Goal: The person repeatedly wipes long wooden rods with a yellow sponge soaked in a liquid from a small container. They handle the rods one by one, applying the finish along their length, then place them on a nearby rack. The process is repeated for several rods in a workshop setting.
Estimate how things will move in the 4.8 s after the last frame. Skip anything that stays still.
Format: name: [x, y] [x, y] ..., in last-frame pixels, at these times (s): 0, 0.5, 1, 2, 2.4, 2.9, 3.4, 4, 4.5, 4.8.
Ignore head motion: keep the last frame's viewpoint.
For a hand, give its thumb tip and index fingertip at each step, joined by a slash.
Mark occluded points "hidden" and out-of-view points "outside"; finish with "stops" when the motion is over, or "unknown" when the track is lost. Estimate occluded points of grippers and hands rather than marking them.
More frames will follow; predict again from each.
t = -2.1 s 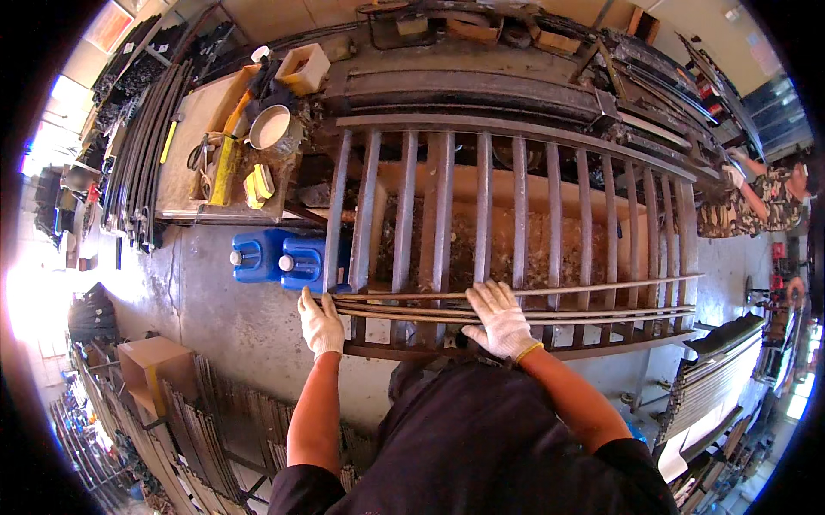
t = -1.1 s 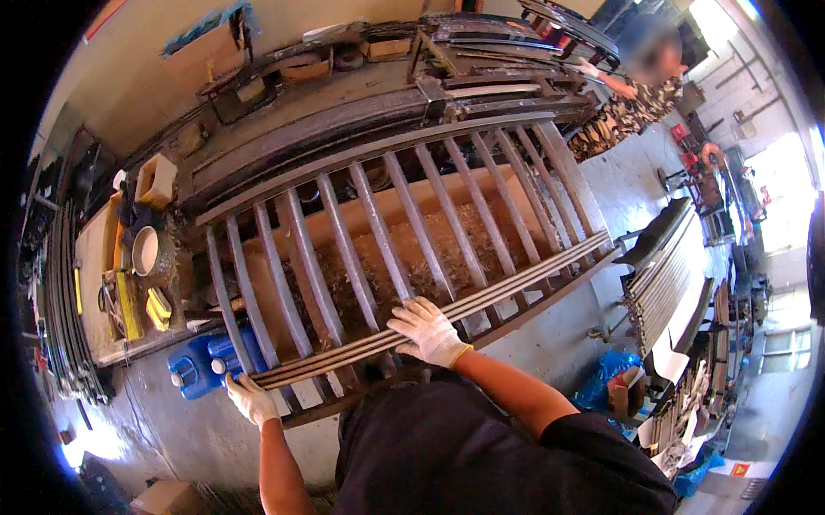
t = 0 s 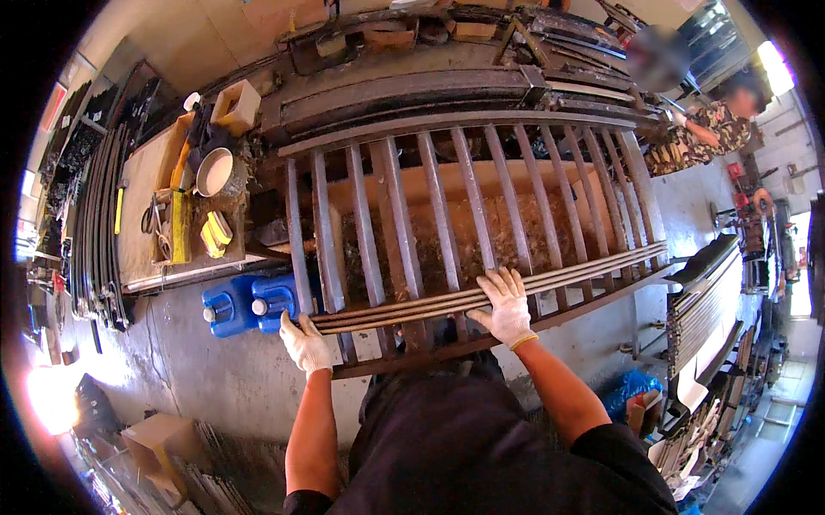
bundle of long wooden rods: [480, 297] [468, 298] [458, 301] [449, 300] [451, 299] [492, 290] [506, 293] stops
left hand: [301, 316]/[283, 312] [297, 321]/[280, 311] [305, 322]/[288, 312] [299, 305]/[300, 309] [292, 320]/[289, 316] [287, 314]/[288, 311] [278, 323]/[279, 321] [287, 322]/[281, 320] [289, 323]/[285, 322] [287, 319]/[280, 316]
right hand: [472, 312]/[482, 279] [471, 311]/[479, 280] [472, 311]/[480, 281] [467, 312]/[479, 280] [476, 314]/[485, 285] [470, 313]/[480, 283] [465, 317]/[471, 288] [464, 316]/[471, 287] [464, 316]/[472, 286] [536, 269]/[556, 253]

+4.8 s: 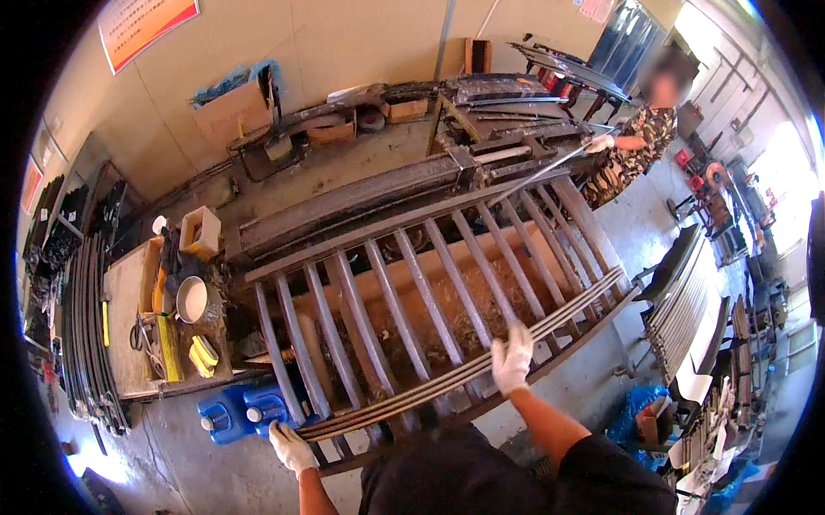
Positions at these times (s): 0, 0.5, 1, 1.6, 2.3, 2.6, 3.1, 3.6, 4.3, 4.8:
bundle of long wooden rods: [469, 368] [465, 372] [441, 388] [423, 389] [410, 398] stops
yellow sponge: [204, 355] [204, 355] [204, 355] [204, 355] [204, 355] [205, 354] [204, 329] [190, 296] stops
long wooden rod: [548, 169] [496, 271] [454, 335] [378, 394] [356, 397] hidden hidden hidden hidden hidden
left hand: [281, 426]/[275, 423] [282, 425]/[274, 422] [289, 426]/[279, 423] [284, 421]/[276, 422] [262, 414]/[251, 410] [225, 368]/[192, 343] [226, 348]/[188, 319] [185, 314]/[185, 310] stops
right hand: [496, 342]/[512, 323] [480, 283]/[485, 260] [436, 352]/[442, 320] [388, 423]/[371, 395] [387, 419]/[370, 389] [314, 399]/[300, 369] [205, 339]/[211, 321] [190, 299]/[200, 283] stops

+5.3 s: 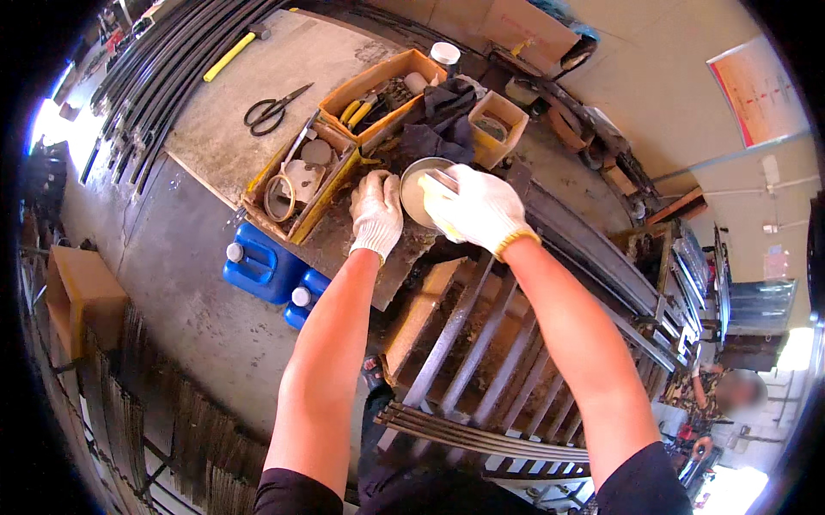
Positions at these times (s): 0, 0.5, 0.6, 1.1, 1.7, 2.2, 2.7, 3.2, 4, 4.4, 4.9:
bundle of long wooden rods: [498, 444] [498, 444] [498, 444] [498, 444] [535, 448] [521, 450] [525, 452] [513, 457] [518, 449] [520, 449] [514, 457]
yellow sponge: [441, 200] [445, 196] [448, 204] [539, 415] [582, 460] [558, 463] [500, 449] [613, 466] [582, 467] [476, 439] [595, 466]
left hand: [391, 179]/[386, 175] [394, 179]/[388, 175] [393, 180]/[388, 176] [386, 328]/[375, 303] [386, 379]/[358, 365] [388, 392]/[363, 377] [380, 384]/[356, 368] [334, 365]/[311, 346] [383, 375]/[364, 355] [393, 380]/[377, 361] [362, 370]/[346, 349]
right hand: [434, 193]/[453, 187] [436, 183]/[453, 176] [440, 193]/[458, 185] [547, 419]/[552, 395] [581, 466]/[592, 458] [550, 467]/[568, 456] [491, 457]/[508, 441] [608, 471]/[617, 467] [578, 470]/[587, 467] [467, 447]/[482, 436] [590, 472]/[601, 467]

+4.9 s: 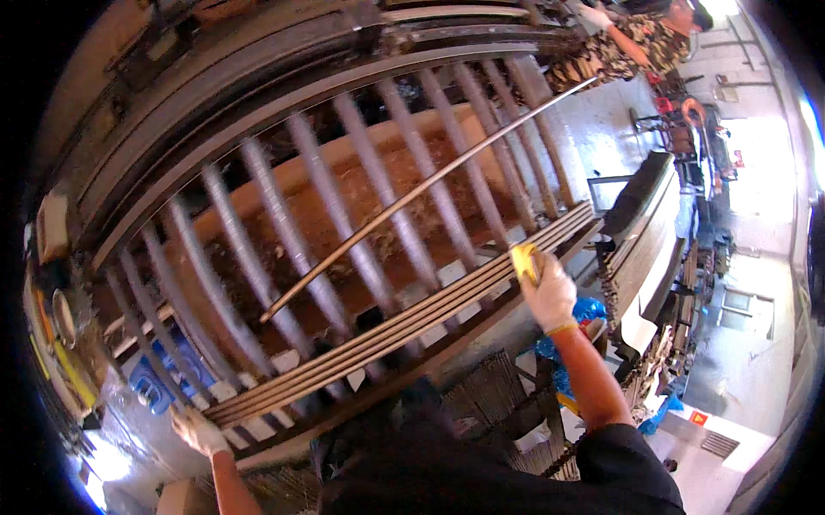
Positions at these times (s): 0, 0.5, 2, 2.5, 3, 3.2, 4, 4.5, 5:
bundle of long wooden rods: [415, 326] [419, 326] [354, 353] [356, 350] [353, 346] [352, 350] [384, 344] [433, 322] [385, 346]
yellow sponge: [525, 263] [601, 203] [356, 270] [357, 317] [394, 304] [442, 308] [332, 381] [594, 210] [555, 248]
long wooden rod: [428, 183] [428, 183] [328, 297] [319, 319] stops
left hand: [184, 408]/[168, 405] [181, 411]/[168, 417] [180, 385]/[171, 372] [190, 390]/[168, 400] [193, 399]/[173, 410] [195, 400]/[173, 408] [197, 412]/[180, 419] [184, 418]/[172, 421] [196, 411]/[179, 407]
right hand: [527, 275]/[540, 255] [597, 211]/[608, 201] [359, 284]/[373, 253] [364, 327]/[366, 291] [401, 316]/[406, 289] [442, 316]/[459, 299] [342, 389]/[349, 366] [593, 220]/[605, 213] [555, 253]/[569, 242]

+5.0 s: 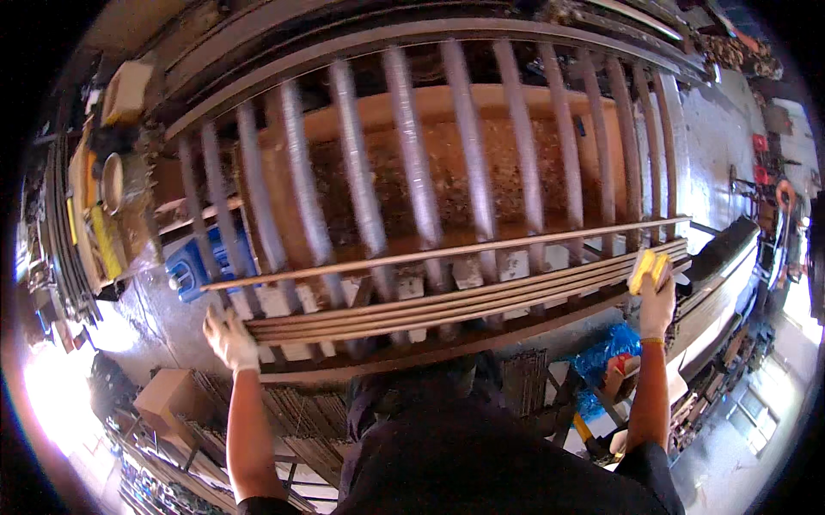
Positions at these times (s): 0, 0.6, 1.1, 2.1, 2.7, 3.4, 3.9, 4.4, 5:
bundle of long wooden rods: [462, 305] [432, 302] [501, 296] [442, 294] [442, 294] [511, 295] [440, 291] [419, 301] [454, 296]
yellow sponge: [648, 270] [283, 323] [609, 281] [595, 278] [307, 312] [695, 250] [634, 262] [426, 305] [372, 312]
left hand: [231, 309]/[214, 301] [236, 296]/[215, 292] [220, 305]/[204, 296] [234, 296]/[213, 290] [232, 293]/[214, 287] [208, 299]/[193, 298] [225, 288]/[202, 282] [239, 301]/[215, 299] [230, 302]/[211, 296]
right hand: [648, 276]/[661, 270] [295, 336]/[309, 315] [605, 293]/[623, 278] [592, 285]/[609, 275] [317, 326]/[332, 304] [690, 255]/[702, 252] [637, 265]/[646, 262] [425, 318]/[451, 304] [378, 328]/[395, 305]

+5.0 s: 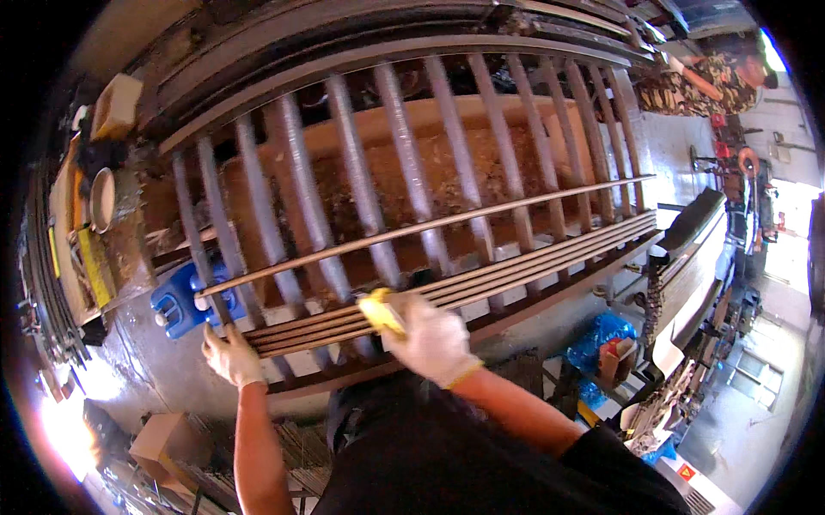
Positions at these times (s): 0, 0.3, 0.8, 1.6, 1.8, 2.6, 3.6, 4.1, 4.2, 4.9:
bundle of long wooden rods: [451, 291] [475, 297] [480, 301] [424, 291] [434, 289] [480, 303] [422, 287] [452, 291] [472, 288] [457, 301]
yellow sponge: [380, 312] [605, 248] [662, 207] [353, 315] [277, 331] [660, 216] [364, 310] [465, 288] [555, 261] [654, 213]
left hand: [227, 328]/[205, 325] [214, 335]/[197, 329] [206, 343]/[193, 343] [235, 318]/[211, 317] [231, 318]/[209, 316] [205, 332]/[184, 331] [235, 315]/[209, 315] [221, 320]/[200, 315] [217, 327]/[196, 319] [222, 338]/[199, 330]
right hand: [388, 327]/[401, 302] [602, 257]/[616, 243] [659, 215]/[670, 209] [353, 330]/[367, 300] [288, 343]/[300, 321] [657, 223]/[668, 216] [371, 322]/[392, 296] [464, 302]/[484, 279] [554, 274]/[572, 255] [650, 215]/[660, 210]

